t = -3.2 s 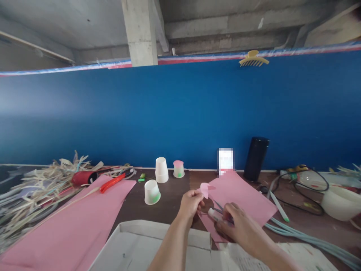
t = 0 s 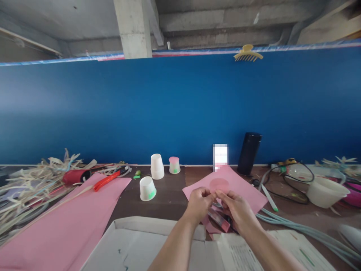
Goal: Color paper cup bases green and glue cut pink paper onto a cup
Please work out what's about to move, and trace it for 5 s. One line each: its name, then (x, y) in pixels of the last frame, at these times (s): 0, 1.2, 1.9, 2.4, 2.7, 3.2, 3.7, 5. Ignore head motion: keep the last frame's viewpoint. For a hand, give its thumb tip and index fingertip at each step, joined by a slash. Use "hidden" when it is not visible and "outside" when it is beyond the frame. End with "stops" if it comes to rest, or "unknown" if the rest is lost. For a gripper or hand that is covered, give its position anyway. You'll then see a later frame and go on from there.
pink and white glue stick: (218, 219) (218, 219) (218, 219) (218, 219) (218, 219) (214, 214) (220, 197) (212, 201)
cut pink paper circle: (219, 186) (218, 186) (219, 186) (217, 186) (201, 190) (202, 194) (200, 192) (204, 202)
left hand: (217, 192)/(215, 199) (215, 194)/(214, 199) (215, 193)/(214, 198) (213, 193)/(212, 195) (199, 201)/(201, 204) (197, 200)/(200, 207) (198, 198)/(199, 205) (200, 209)/(201, 215)
right hand: (217, 190)/(222, 200) (216, 192)/(218, 196) (218, 190)/(220, 198) (216, 190)/(220, 199) (215, 197)/(220, 202) (218, 220)/(221, 215) (219, 197)/(220, 196) (211, 201)/(215, 202)

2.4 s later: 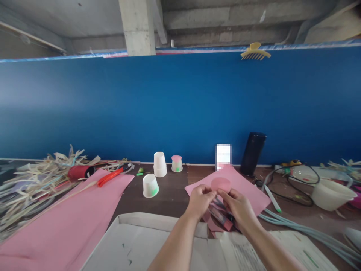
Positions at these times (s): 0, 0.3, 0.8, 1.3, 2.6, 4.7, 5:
pink and white glue stick: (221, 218) (221, 218) (216, 213) (224, 196) (215, 200) (213, 200) (215, 196)
cut pink paper circle: (221, 185) (204, 189) (205, 193) (202, 190) (207, 201) hidden (206, 202)
left hand: (216, 191)/(215, 194) (201, 200)/(203, 202) (199, 198)/(203, 206) (200, 197)/(201, 203) (202, 208)/(203, 213) unknown
right hand: (219, 189)/(223, 198) (218, 196)/(223, 201) (220, 218)/(224, 214) (222, 196)/(223, 195) (214, 199)/(218, 201) (219, 191)/(215, 196) (218, 191)/(218, 196)

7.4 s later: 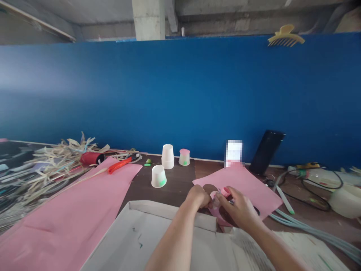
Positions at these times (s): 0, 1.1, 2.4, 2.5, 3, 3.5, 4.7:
pink and white glue stick: (222, 195) (228, 199) (233, 213) stops
cut pink paper circle: (214, 198) (208, 185) (231, 183) (231, 182) (233, 182) (233, 182) (237, 184)
left hand: (210, 204)/(210, 206) (207, 190)/(206, 194) (220, 184)/(222, 189) (221, 184)/(221, 189) (223, 185)/(224, 190) (231, 188)/(227, 191) (235, 190)/(231, 193)
right hand: (220, 194)/(225, 200) (230, 200)/(239, 202) (231, 188)/(236, 195) (232, 188)/(236, 194) (231, 187)/(236, 192) (233, 186)/(235, 187) (234, 184)/(233, 189)

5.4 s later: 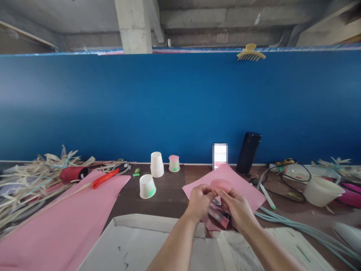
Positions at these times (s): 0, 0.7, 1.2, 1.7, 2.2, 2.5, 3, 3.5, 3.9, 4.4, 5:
cut pink paper circle: (221, 185) (220, 185) (223, 187) (215, 180) (219, 183) (216, 181) (223, 180) (223, 181) (216, 190) stops
left hand: (219, 190)/(217, 195) (217, 188)/(215, 193) (220, 190)/(217, 195) (205, 185)/(209, 183) (209, 189)/(212, 185) (209, 188)/(211, 188) (216, 196)/(222, 188) (203, 181)/(205, 185) (181, 171)/(183, 171) (148, 168)/(145, 166) (155, 183)/(134, 179)
right hand: (218, 187)/(217, 191) (219, 186)/(218, 186) (220, 185)/(219, 187) (218, 190)/(222, 177) (216, 192)/(215, 193) (214, 192)/(211, 191) (221, 187)/(222, 188) (220, 188)/(222, 191) (219, 194)/(221, 184) (223, 191)/(225, 194) (219, 228)/(223, 214)

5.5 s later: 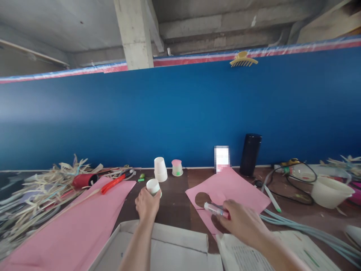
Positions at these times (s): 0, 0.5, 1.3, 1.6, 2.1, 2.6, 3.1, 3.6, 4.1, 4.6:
pink and white glue stick: (217, 211) (235, 185) (214, 193) (210, 193) (210, 195) (212, 191) (208, 192) (211, 191) (208, 193) (231, 184)
white paper cup with green patch: (153, 189) (201, 203) (208, 214) stops
left hand: (158, 190)/(148, 189) (203, 213)/(199, 193) (213, 226)/(208, 209) (213, 226)/(208, 207) stops
right hand: (221, 213)/(227, 217) (237, 186)/(237, 185) (216, 197)/(214, 191) (211, 197)/(210, 192) (211, 196)/(211, 198) (214, 195)/(213, 191) (210, 195)/(209, 193) (214, 195)/(213, 190) (210, 195)/(208, 192) (237, 181)/(237, 183)

